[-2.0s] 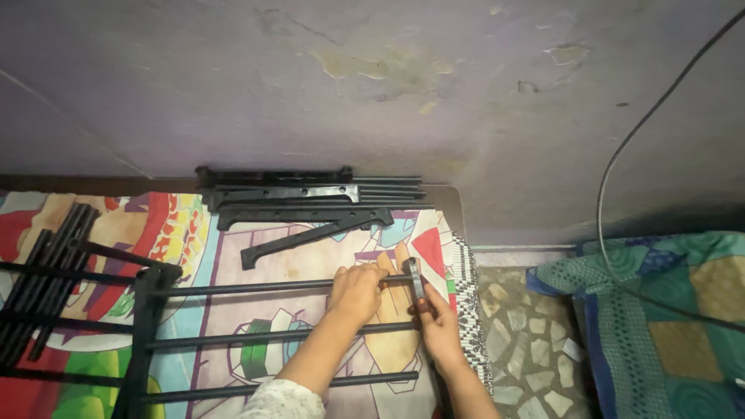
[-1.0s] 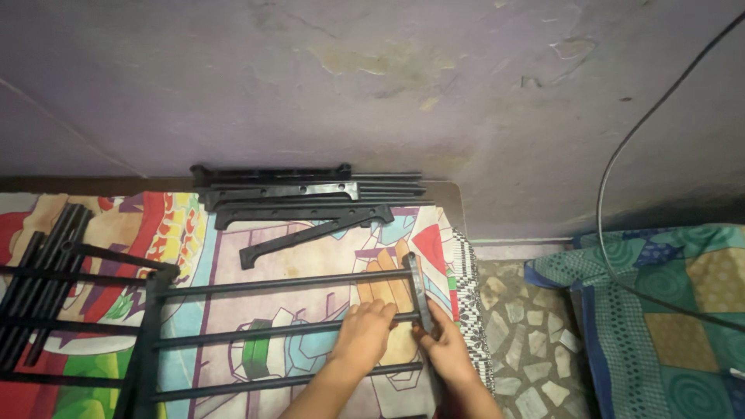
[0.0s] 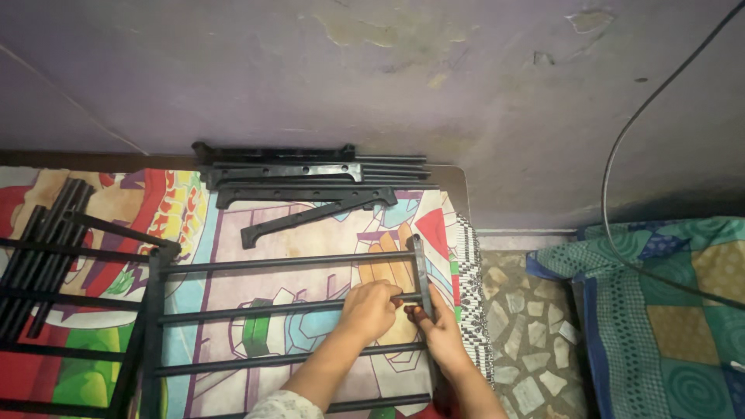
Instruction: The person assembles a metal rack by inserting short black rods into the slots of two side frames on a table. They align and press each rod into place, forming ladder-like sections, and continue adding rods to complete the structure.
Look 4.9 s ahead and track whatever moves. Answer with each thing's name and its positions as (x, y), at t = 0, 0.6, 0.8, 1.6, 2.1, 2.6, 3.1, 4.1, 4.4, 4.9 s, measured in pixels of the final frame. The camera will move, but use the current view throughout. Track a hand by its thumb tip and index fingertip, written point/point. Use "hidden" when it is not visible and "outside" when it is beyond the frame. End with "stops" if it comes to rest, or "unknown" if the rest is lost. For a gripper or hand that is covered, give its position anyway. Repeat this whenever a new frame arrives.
black ladder-like rack shelf: (289, 333) (293, 334) (289, 329) (276, 323) (276, 326) (287, 323) stops
left hand: (392, 302)/(400, 295) (401, 354)/(401, 340) (390, 345)/(395, 340) (390, 330)/(390, 320) (392, 332)/(390, 323) (387, 321)/(392, 311) (387, 321)/(393, 310) (385, 316)/(391, 307) (386, 327)/(389, 321) (383, 324)/(390, 315)
right hand: (416, 311)/(425, 284) (428, 333)/(430, 299) (424, 340)/(428, 305) (426, 298)/(417, 300) (414, 299)/(410, 316) (425, 291)/(417, 312) (424, 290)/(420, 312) (425, 290)/(416, 310) stops

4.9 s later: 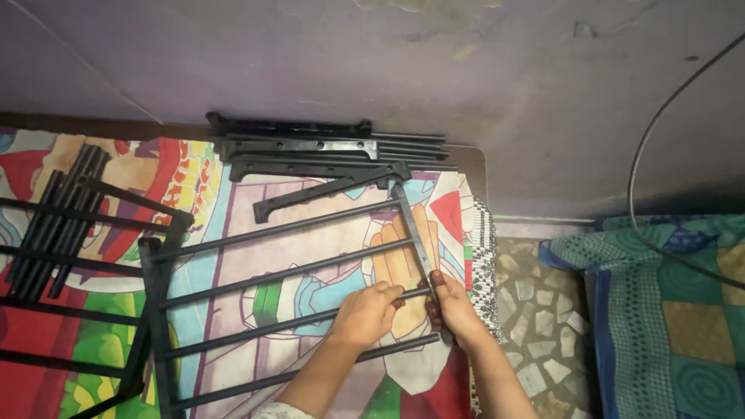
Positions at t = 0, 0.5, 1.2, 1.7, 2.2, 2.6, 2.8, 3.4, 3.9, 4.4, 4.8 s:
black ladder-like rack shelf: (297, 297) (297, 293) (298, 292) (300, 292) (301, 289) (303, 288) (302, 289) (303, 290) (305, 284) (322, 304) (332, 293)
left hand: (394, 304)/(401, 295) (398, 297)/(399, 289) (395, 296)/(399, 292) (397, 295)/(404, 289) (409, 340)/(411, 333) (405, 338)/(414, 335) (405, 338)/(414, 335) (406, 340)/(415, 337) (372, 333)/(377, 317) (190, 317)/(159, 307) (222, 312)/(185, 297)
right hand: (436, 271)/(423, 290) (437, 272)/(431, 293) (437, 271)/(430, 295) (437, 271)/(424, 291) (440, 277)/(425, 287) (444, 279)/(428, 288) (445, 280)/(428, 289) (445, 277)/(428, 289) (433, 278)/(425, 287) (451, 317)/(443, 323) (458, 317)/(445, 319)

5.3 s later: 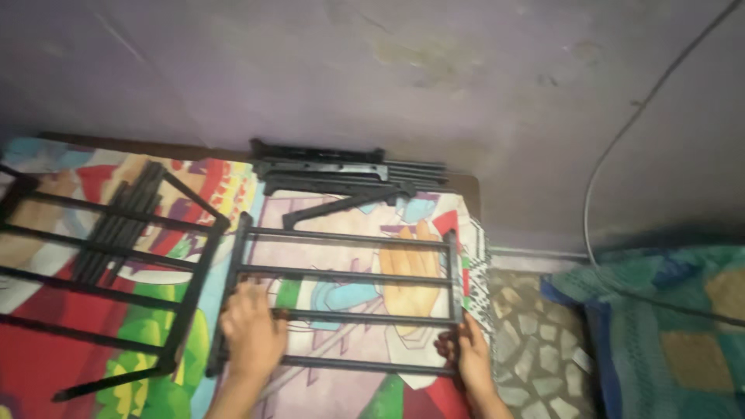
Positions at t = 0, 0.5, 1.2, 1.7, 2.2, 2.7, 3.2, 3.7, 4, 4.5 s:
black ladder-like rack shelf: (345, 298) (340, 296) (342, 299) (344, 300) (354, 292) (348, 301) (355, 306) (356, 304) stops
left hand: (285, 318)/(261, 284) (421, 371)/(425, 366) (422, 368)/(430, 367) (429, 367)/(435, 369) (394, 347)/(396, 327) (225, 306)/(221, 295) (229, 305)/(235, 292) (236, 305)/(236, 278) (231, 301)/(235, 275) (238, 277)/(242, 262)
right hand: (461, 324)/(459, 308) (469, 323)/(459, 309) (468, 322)/(458, 308) (468, 320)/(458, 306) (473, 319)/(462, 305) (462, 302)/(465, 284) (465, 295)/(470, 282) (466, 284)/(470, 262) (469, 284)/(470, 261) (468, 269)/(469, 249)

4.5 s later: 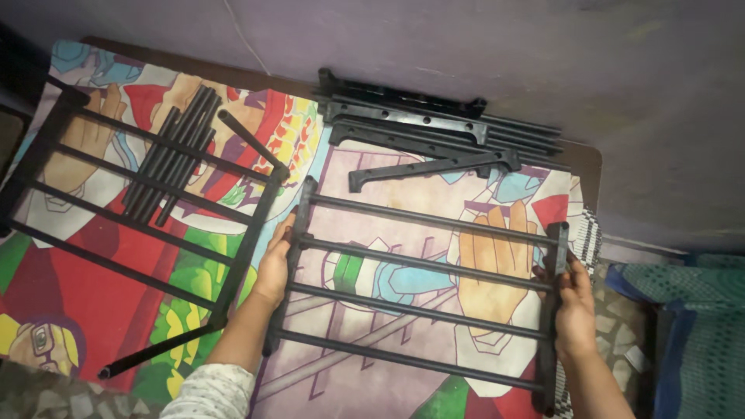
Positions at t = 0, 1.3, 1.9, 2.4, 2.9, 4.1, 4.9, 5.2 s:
black ladder-like rack shelf: (421, 289) (401, 282) (404, 279) (411, 198) (72, 154) (116, 190) (123, 181) (123, 181)
black plastic side frame: (433, 166) (433, 166) (433, 166) (433, 166) (433, 166) (409, 167) (384, 233) (377, 235)
left hand: (289, 233)/(294, 215) (280, 271)/(284, 245) (298, 266)/(293, 243) (155, 273)/(182, 299) outside (77, 235)/(17, 208) (366, 270)/(357, 250) (383, 271)/(370, 248)
right hand: (562, 279)/(566, 254) (554, 319)/(555, 290) (553, 313)/(558, 287) (715, 247)/(721, 201) (445, 218)/(445, 168) (405, 191)/(407, 158) (505, 180)/(512, 148) (505, 169)/(515, 147)

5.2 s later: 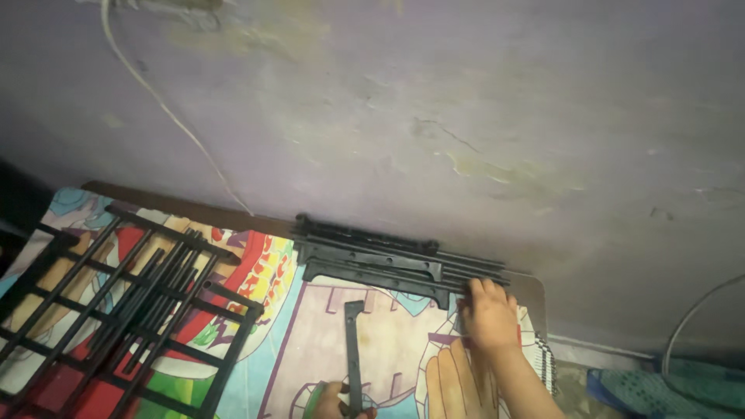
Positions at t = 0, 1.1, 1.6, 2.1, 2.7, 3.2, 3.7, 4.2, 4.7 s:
black plastic side frame: (354, 375) (297, 382) (284, 386) (280, 392) (288, 384) (303, 383) stops
black plastic side frame: (370, 258) (370, 258) (370, 258) (370, 258) (370, 258) (370, 258) (370, 258) (369, 278) (360, 285)
black metal rod: (405, 269) (403, 391) (406, 397) (419, 400) (444, 398) (467, 391) (451, 381) (451, 379) (452, 373)
black metal rod: hidden hidden hidden hidden hidden hidden hidden (408, 277) (389, 379)
black metal rod: hidden hidden hidden hidden hidden hidden hidden (405, 281) (384, 388)
black metal rod: hidden hidden hidden hidden hidden hidden hidden (405, 269) (381, 402)
left hand: (363, 412)/(348, 385) (305, 406)/(301, 390) (288, 408)/(293, 396) (285, 416)/(277, 400) (287, 418)/(276, 389) (300, 406)/(297, 391) (308, 399)/(302, 389) (310, 397)/(300, 384) (309, 392)/(299, 377)
right hand: (465, 306)/(471, 285) (403, 412)/(400, 368) (416, 418)/(399, 377) outside/(406, 384) (435, 403)/(412, 384) (418, 374)/(405, 356) (449, 297)/(455, 270) (444, 303)/(447, 279) (449, 415)/(445, 389)

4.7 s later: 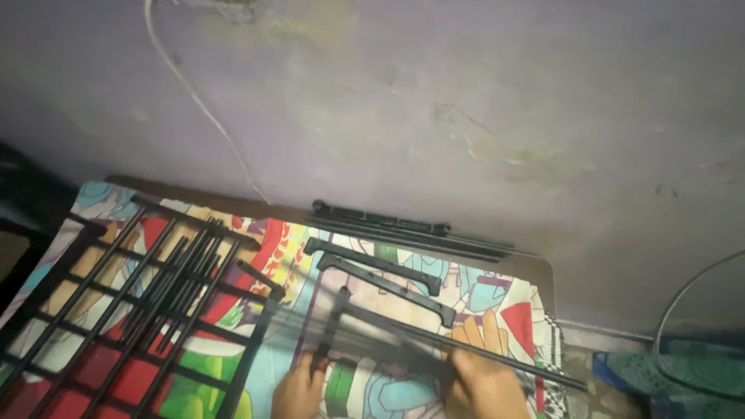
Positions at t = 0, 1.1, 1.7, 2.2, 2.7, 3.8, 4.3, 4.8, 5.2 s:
black plastic side frame: (321, 354) (280, 344) (285, 358) (283, 348) (286, 354) (283, 348) (288, 350) stops
black metal rod: (460, 346) (424, 301) (464, 274) (439, 305) (441, 325) (432, 239) (460, 255) (471, 250) (455, 289)
black metal rod: (402, 349) (418, 380) (422, 386) (427, 385) (438, 378) (449, 291) (475, 315) (486, 314) (457, 345)
black metal rod: (398, 357) (421, 398) (420, 406) (420, 410) (420, 410) (423, 412) outside outside outside
black metal rod: (398, 365) outside stops
left hand: (324, 366)/(314, 352) (279, 346)/(291, 348) (276, 346)/(298, 354) (278, 351)/(282, 342) (283, 361)/(286, 351) (268, 336)/(290, 346) (273, 341)/(297, 348) (273, 343)/(298, 353) (284, 347)/(300, 353)
right hand: (460, 381)/(455, 357) (447, 418)/(441, 380) (444, 412)/(433, 376) (450, 409)/(441, 379) (473, 403)/(446, 388) outside/(394, 391) outside/(396, 401) stops

